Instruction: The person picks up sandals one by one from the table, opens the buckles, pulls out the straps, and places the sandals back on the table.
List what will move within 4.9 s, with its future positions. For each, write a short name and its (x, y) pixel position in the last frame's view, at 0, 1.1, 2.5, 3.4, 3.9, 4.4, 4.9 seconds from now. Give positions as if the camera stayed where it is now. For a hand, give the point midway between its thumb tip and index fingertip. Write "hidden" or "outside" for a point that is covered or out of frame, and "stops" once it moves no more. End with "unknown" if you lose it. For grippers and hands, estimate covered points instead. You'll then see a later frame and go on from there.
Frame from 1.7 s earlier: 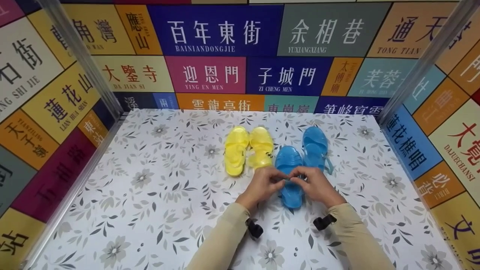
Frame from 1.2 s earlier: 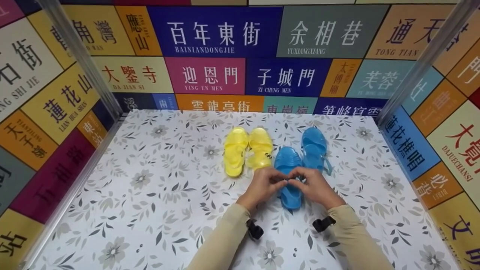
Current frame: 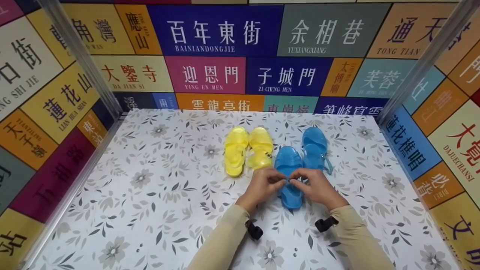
blue plastic sandal: (289, 177) (289, 177) (289, 177) (291, 171) (290, 162) (288, 158) (287, 155)
left hand: (290, 176) (291, 171) (292, 191) (291, 182) (291, 174) stops
right hand: (293, 177) (291, 174) (301, 194) (300, 188) (302, 178) (301, 172) (301, 170)

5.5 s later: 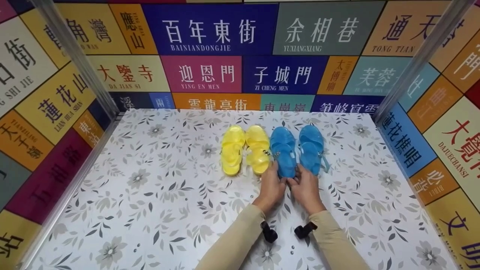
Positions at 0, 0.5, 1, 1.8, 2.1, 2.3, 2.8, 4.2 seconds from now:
blue plastic sandal: (311, 151) (311, 151) (311, 151) (311, 151) (311, 151) (311, 151) (311, 151) (311, 165)
left hand: (284, 163) (284, 163) (287, 166) (306, 180) (313, 177) (313, 171) (314, 166) (312, 188)
right hand: (297, 167) (296, 165) (297, 165) (316, 175) (327, 168) (325, 167) (323, 164) (326, 182)

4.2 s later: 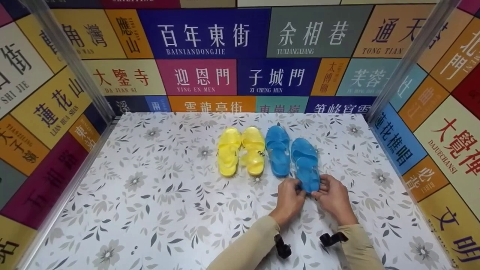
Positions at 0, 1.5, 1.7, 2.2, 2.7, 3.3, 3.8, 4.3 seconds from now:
blue plastic sandal: (306, 165) (306, 174) stops
left hand: (307, 188) (322, 174) (319, 175) (320, 180) stops

